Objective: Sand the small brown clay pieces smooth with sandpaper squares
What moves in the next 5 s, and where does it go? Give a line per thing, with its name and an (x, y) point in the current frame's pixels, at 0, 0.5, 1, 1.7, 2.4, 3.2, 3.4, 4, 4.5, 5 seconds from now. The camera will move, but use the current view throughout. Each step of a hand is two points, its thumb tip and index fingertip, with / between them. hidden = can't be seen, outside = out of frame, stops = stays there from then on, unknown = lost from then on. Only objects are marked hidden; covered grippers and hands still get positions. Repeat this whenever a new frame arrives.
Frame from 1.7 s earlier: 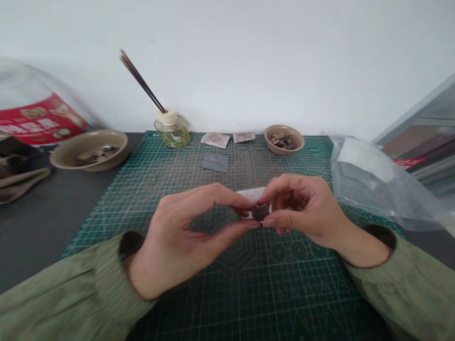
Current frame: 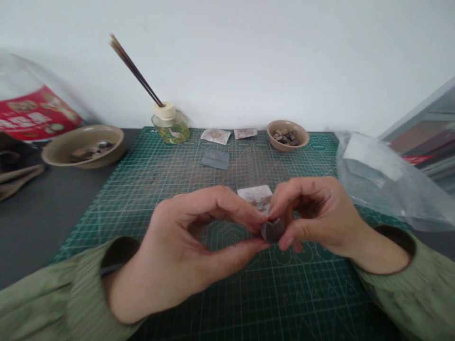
small brown clay piece: (273, 230) (273, 231) (273, 230) (271, 229) (264, 226) (259, 211) (259, 211) (260, 211) (239, 194) hidden
white dust-stained sandpaper square: (257, 200) (257, 200) (257, 200) (257, 200) (257, 200) (257, 200) (257, 200) (257, 200) (259, 206) (272, 176)
left hand: (264, 248)/(263, 228) (270, 249)/(264, 228) (267, 249)/(263, 227) (261, 233)/(263, 223) (261, 236)/(258, 220) (258, 224)/(261, 208) (255, 221)/(258, 200) (257, 225)/(259, 207) (243, 203)/(247, 189) (237, 195)/(240, 177)
right hand: (278, 260)/(273, 219) (278, 258)/(273, 220) (276, 256)/(274, 219) (275, 251)/(271, 217) (269, 245)/(263, 214) (263, 232)/(264, 201) (263, 225)/(262, 203) (263, 226)/(262, 204) (263, 210)/(263, 182) (268, 188)/(265, 174)

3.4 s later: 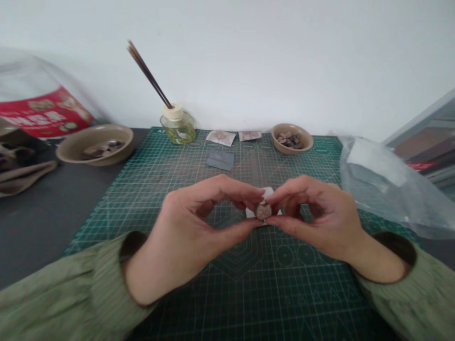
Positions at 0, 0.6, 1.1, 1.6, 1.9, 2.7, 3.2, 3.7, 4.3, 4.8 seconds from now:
small brown clay piece: (264, 211) (265, 212) (244, 195) hidden hidden hidden hidden hidden hidden hidden
white dust-stained sandpaper square: (264, 201) (264, 201) (263, 207) (276, 178) (260, 196) (225, 124) (221, 127) (222, 130) (225, 133) (225, 132)
left hand: (260, 222)/(264, 201) (262, 225)/(265, 207) (248, 204)/(252, 190) (241, 195)/(245, 178) (249, 190)/(252, 177) (235, 199)/(246, 193) (242, 208)/(254, 201) stops
right hand: (267, 226)/(267, 204) (267, 226)/(266, 205) (267, 211)/(267, 183) (272, 190)/(270, 176) (256, 194)/(250, 189) (226, 122)/(231, 119) (226, 139)/(229, 132) (226, 146)/(228, 136) (224, 144)/(231, 135) (243, 129)/(245, 119)

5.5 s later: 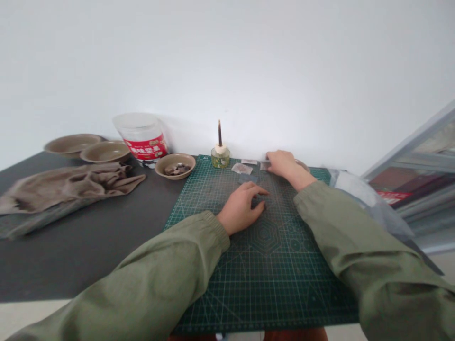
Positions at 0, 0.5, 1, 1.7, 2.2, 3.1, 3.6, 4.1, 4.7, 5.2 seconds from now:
worn gray sandpaper with brown backing: (264, 166) (269, 179) (281, 193) (281, 198) (282, 197) (280, 190) (281, 193) (281, 200) stops
left hand: (263, 203)/(270, 196) (267, 186)/(261, 178) (271, 197)/(268, 189) (274, 200)/(269, 188) (273, 199)/(269, 187) (275, 195)/(269, 194) (279, 200)/(277, 199) (282, 207)/(281, 206) (281, 203)/(276, 204) (280, 206)/(273, 208)
right hand: (266, 166)/(267, 159) (280, 183)/(277, 182) (286, 199)/(286, 197) (280, 203)/(284, 203) (278, 203)/(282, 192) (285, 192)/(289, 180) (285, 195)/(284, 190) (283, 200)/(284, 209) (280, 203)/(282, 202) (280, 204)/(288, 204)

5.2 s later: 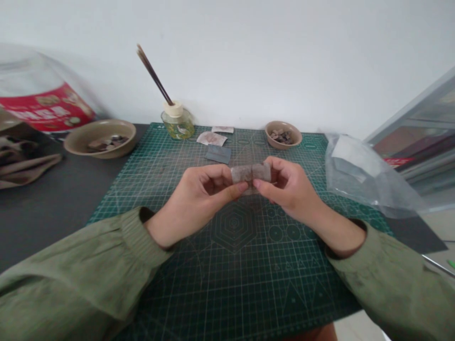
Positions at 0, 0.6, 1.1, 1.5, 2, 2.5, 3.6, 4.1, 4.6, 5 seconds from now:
worn gray sandpaper with brown backing: (251, 177) (253, 178) (252, 178) (251, 180) (252, 179) (243, 172) (245, 181) (244, 174) (255, 163) (236, 169)
left hand: (251, 189)/(242, 193) (252, 193)/(240, 200) (251, 190)/(240, 198) (249, 190)/(245, 200) (249, 189)/(243, 199) (245, 182)/(238, 188) (250, 193)/(257, 187) (243, 181)/(250, 176) (245, 176)/(238, 173) (243, 175)/(241, 179)
right hand: (251, 186)/(265, 184) (254, 186)/(268, 188) (252, 186)/(263, 192) (251, 187)/(264, 193) (252, 187)/(267, 193) (251, 177)/(259, 180) (247, 189)/(257, 190) (252, 179)/(259, 181) (265, 172)/(271, 174) (251, 189)/(251, 176)

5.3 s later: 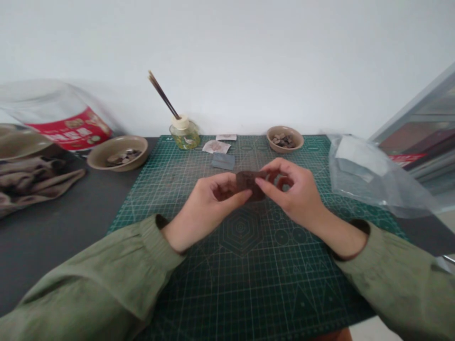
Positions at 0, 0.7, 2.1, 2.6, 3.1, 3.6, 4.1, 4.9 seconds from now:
worn gray sandpaper with brown backing: (251, 184) (255, 185) (246, 179) (244, 184) (244, 187) (242, 189) (245, 191) (246, 193)
left hand: (257, 193)/(254, 190) (257, 198)/(253, 199) (246, 181)/(239, 178) (249, 187)/(243, 184) (247, 187)/(244, 184) (247, 188)/(244, 180) (249, 200)/(247, 180) (251, 201)/(249, 187)
right hand: (256, 181)/(260, 175) (259, 186)/(262, 185) (267, 174)/(260, 162) (251, 185)/(256, 172) (251, 187)/(254, 173) (252, 182)/(251, 173) (251, 186)/(251, 173) (249, 187)/(249, 175)

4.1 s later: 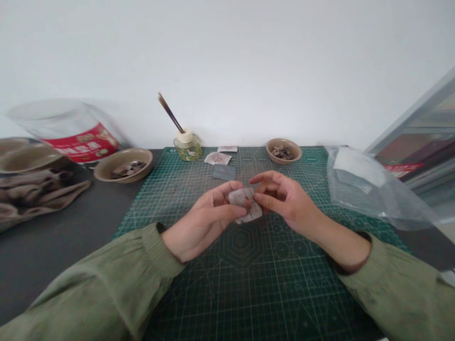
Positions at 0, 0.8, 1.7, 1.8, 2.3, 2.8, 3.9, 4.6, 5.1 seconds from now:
worn gray sandpaper with brown backing: (245, 204) (247, 206) (245, 207) (246, 209) (250, 206) (251, 205) (254, 206) (250, 203) (244, 191)
left hand: (250, 213)/(247, 192) (252, 214)/(249, 200) (250, 207)/(248, 196) (250, 205)/(248, 196) (246, 196)/(247, 196) (246, 197)/(241, 203) (247, 200)/(246, 204) (247, 197)/(246, 201) (254, 204)/(242, 199)
right hand: (251, 198)/(251, 186) (250, 200)/(250, 188) (251, 200)/(249, 190) (252, 201)/(249, 191) (252, 198)/(251, 188) (252, 198)/(252, 187) (255, 199)/(253, 187) (256, 195)/(255, 186) (255, 190)/(253, 189)

